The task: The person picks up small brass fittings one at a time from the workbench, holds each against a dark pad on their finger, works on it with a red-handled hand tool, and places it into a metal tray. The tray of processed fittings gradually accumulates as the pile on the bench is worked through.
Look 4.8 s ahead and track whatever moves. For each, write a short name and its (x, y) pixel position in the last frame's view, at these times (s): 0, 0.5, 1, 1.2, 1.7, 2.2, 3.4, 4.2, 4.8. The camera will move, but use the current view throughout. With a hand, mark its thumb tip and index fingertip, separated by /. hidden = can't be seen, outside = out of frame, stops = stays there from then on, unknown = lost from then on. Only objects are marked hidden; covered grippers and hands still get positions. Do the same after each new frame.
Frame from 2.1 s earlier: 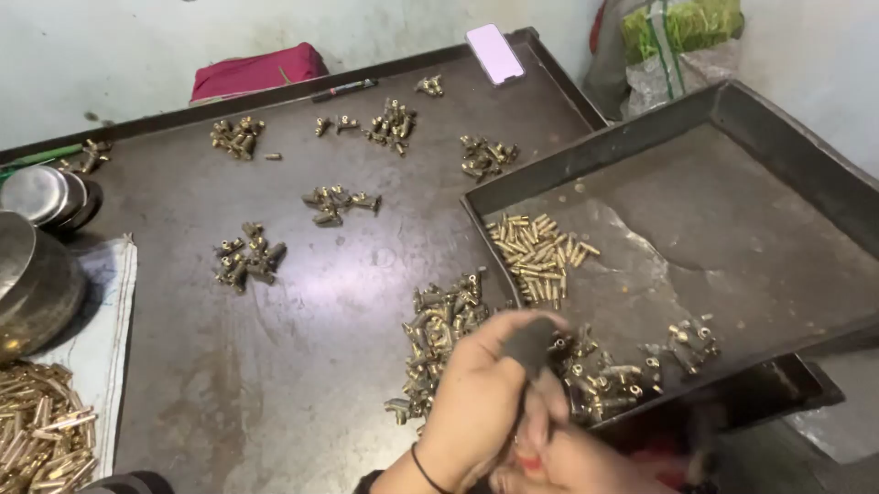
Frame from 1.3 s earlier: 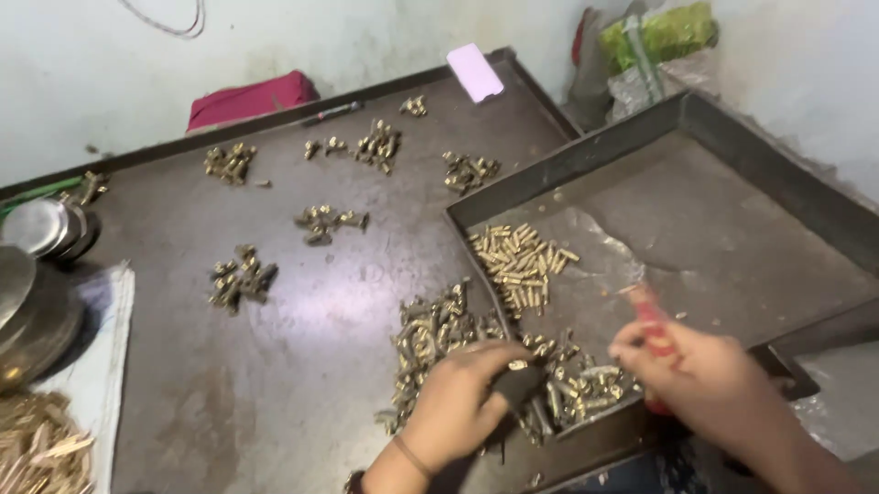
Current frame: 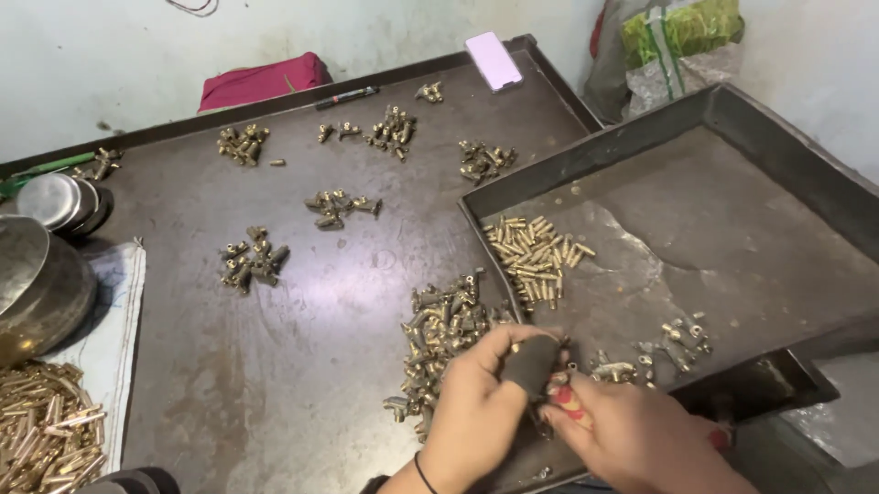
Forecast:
red-handled hand tool: (569, 403) (529, 414) (547, 445) (563, 488) (652, 416) (578, 345) (592, 404) (548, 447) (594, 457)
left hand: (531, 353)/(549, 342) (540, 338)/(561, 315) (554, 358)/(568, 346) (586, 391)/(610, 391) (565, 361)/(585, 330) (503, 353)/(513, 333) (536, 360)/(538, 333) (576, 346)/(607, 349) (605, 360)/(626, 346)
right hand: (552, 425)/(562, 406) (527, 442)/(529, 416) (544, 451)/(550, 423) (544, 444)/(551, 429) (607, 445)/(600, 436) (599, 364)/(612, 356) (566, 420)/(575, 391) (546, 433)/(554, 406) (572, 415)/(571, 378)

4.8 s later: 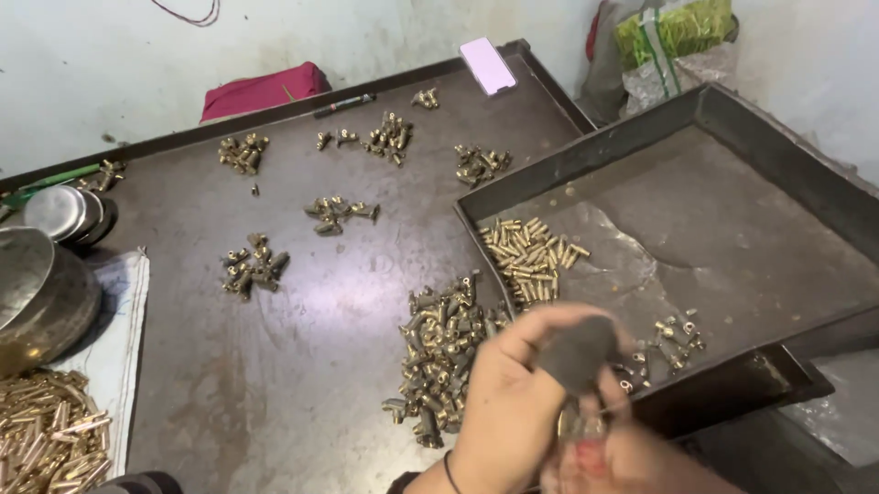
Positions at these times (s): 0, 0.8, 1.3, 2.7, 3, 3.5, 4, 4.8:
red-handled hand tool: (589, 454) (692, 350) (554, 326) (527, 404) (525, 472) (532, 411) (590, 403) (577, 290)
small brass fitting: hidden hidden hidden hidden hidden (512, 397) (547, 354) hidden
left hand: (592, 354)/(612, 340) (485, 338)/(484, 295) (478, 347)/(493, 318) (520, 340)/(540, 311) (542, 380)/(568, 368) (511, 321)/(527, 297) (564, 375)/(572, 346) (447, 324)/(463, 304)
right hand: (567, 413)/(565, 377) (644, 358)/(652, 360) (576, 355)/(584, 343) (530, 420)/(532, 391) (525, 419)/(536, 399) (526, 441)/(544, 436) (576, 411)/(591, 409) (572, 317)/(581, 308)

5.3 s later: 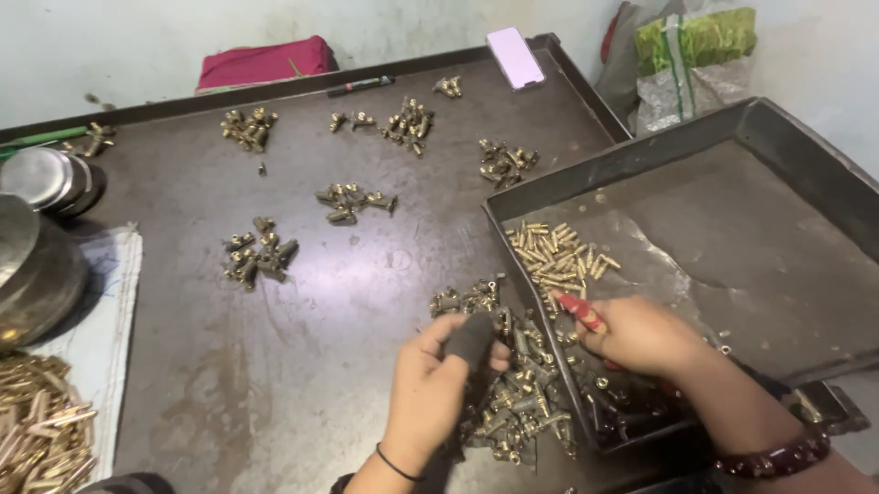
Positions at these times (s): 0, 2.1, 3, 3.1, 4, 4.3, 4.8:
red-handled hand tool: (582, 314) (582, 446) (561, 325) (561, 324) (584, 424) (533, 435) (528, 474)
left hand: (472, 339)/(491, 328) (625, 395)/(642, 390) (491, 335)/(506, 305) (491, 332)/(504, 306) (537, 357)/(552, 333) (540, 358)/(569, 346) (563, 396)/(586, 365)
right hand: (586, 342)/(592, 334) (590, 474)/(596, 466) (583, 355)/(582, 340) (582, 355)/(581, 341) (566, 456)/(572, 446) (549, 462)/(557, 449) (541, 465)/(549, 461)

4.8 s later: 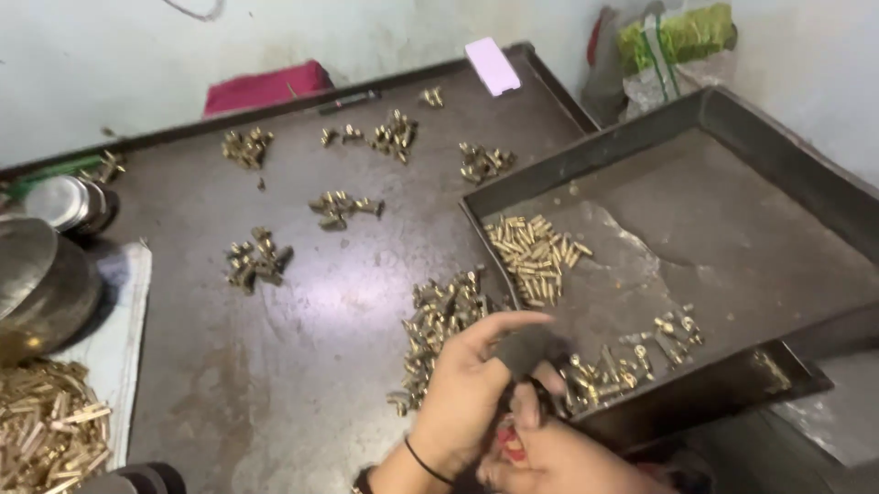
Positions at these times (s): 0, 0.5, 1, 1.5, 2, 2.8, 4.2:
red-handled hand tool: (512, 445) (567, 417) (592, 343) (620, 358) (567, 400) (531, 411) (587, 347)
small brass fitting: hidden hidden hidden (553, 375) (535, 358) hidden hidden
left hand: (522, 353)/(543, 327) (552, 352)/(569, 340) (486, 336)/(495, 311) (532, 357)/(546, 321) (517, 337)/(531, 312) (510, 308)/(522, 292) (493, 336)/(503, 305)
right hand: (524, 436)/(532, 433) (556, 420)/(565, 425) (613, 358)/(628, 359) (576, 380)/(575, 362) (548, 427)/(560, 412) (526, 428)/(537, 403) (603, 379)/(616, 366)

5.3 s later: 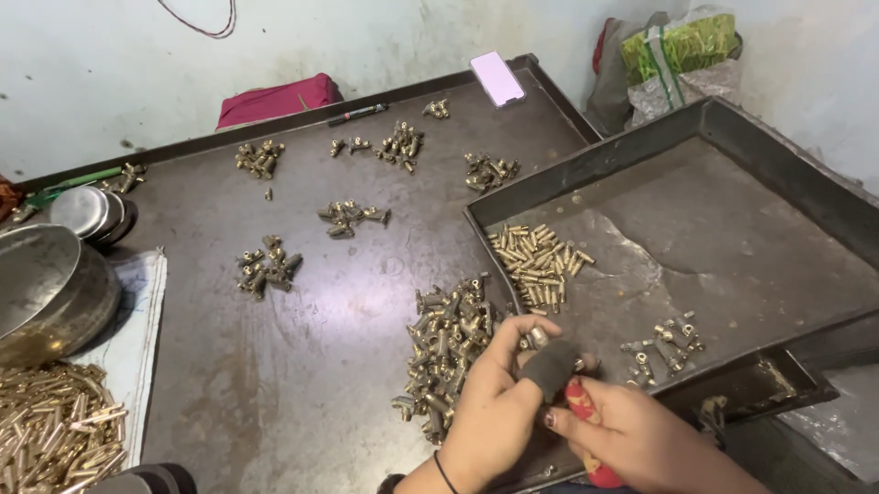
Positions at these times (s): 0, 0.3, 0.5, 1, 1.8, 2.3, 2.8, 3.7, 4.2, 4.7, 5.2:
red-handled hand tool: (581, 405) (535, 413) (558, 479) (550, 439) (647, 374) (569, 343) (622, 338) (548, 442) (552, 423) (602, 416) (605, 325)
small brass fitting: (534, 339) (529, 374) (540, 438) (538, 389) (535, 318) hidden hidden hidden hidden hidden hidden
left hand: (553, 359)/(557, 332) (523, 307)/(545, 315) (556, 351)/(587, 377) (585, 368)/(603, 359) (560, 350)/(591, 319) (455, 310)/(471, 298) (514, 324)/(525, 295) (533, 325)/(565, 309) (540, 337)/(554, 307) (581, 374)/(593, 340) (499, 360)/(514, 334)
right hand: (551, 423)/(553, 425) (539, 430)/(556, 404) (537, 432)/(549, 405) (525, 441)/(522, 389) (614, 405)/(609, 404) (591, 363)/(593, 356) (584, 372)/(588, 343) (527, 471)/(527, 452) (536, 437)/(540, 407) (586, 428)/(606, 424) (616, 333)/(631, 325)

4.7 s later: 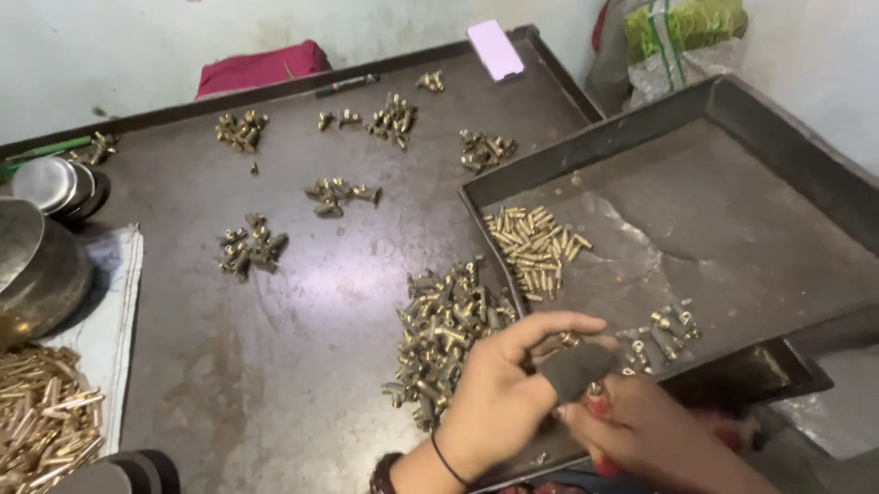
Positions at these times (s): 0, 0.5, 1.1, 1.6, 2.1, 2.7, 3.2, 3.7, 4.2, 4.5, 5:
red-handled hand tool: (599, 408) (605, 316) (611, 301) (591, 373) (592, 390) (538, 427) (569, 387) (668, 339) (656, 289) (667, 266) (595, 344)
small brass fitting: hidden hidden (544, 320) (524, 328) (550, 372) (530, 398) (521, 348) hidden hidden hidden hidden
left hand: (586, 367)/(599, 332) (498, 350)/(513, 324) (525, 327)/(537, 304) (486, 320)/(512, 305) (517, 357)/(533, 337) (541, 349)/(572, 320) (541, 342)/(548, 323) (546, 348)/(561, 327) (437, 311)/(458, 274) (511, 324)/(524, 300) (499, 317)/(513, 299)
right hand: (583, 419)/(603, 416) (615, 324)/(630, 317) (578, 327)/(570, 319) (574, 398)/(572, 385) (578, 404)/(593, 381) (534, 406)/(543, 386) (560, 400)/(577, 401) (628, 382)/(625, 371) (687, 316)/(694, 311) (684, 302)/(697, 293) (564, 360)/(568, 358)

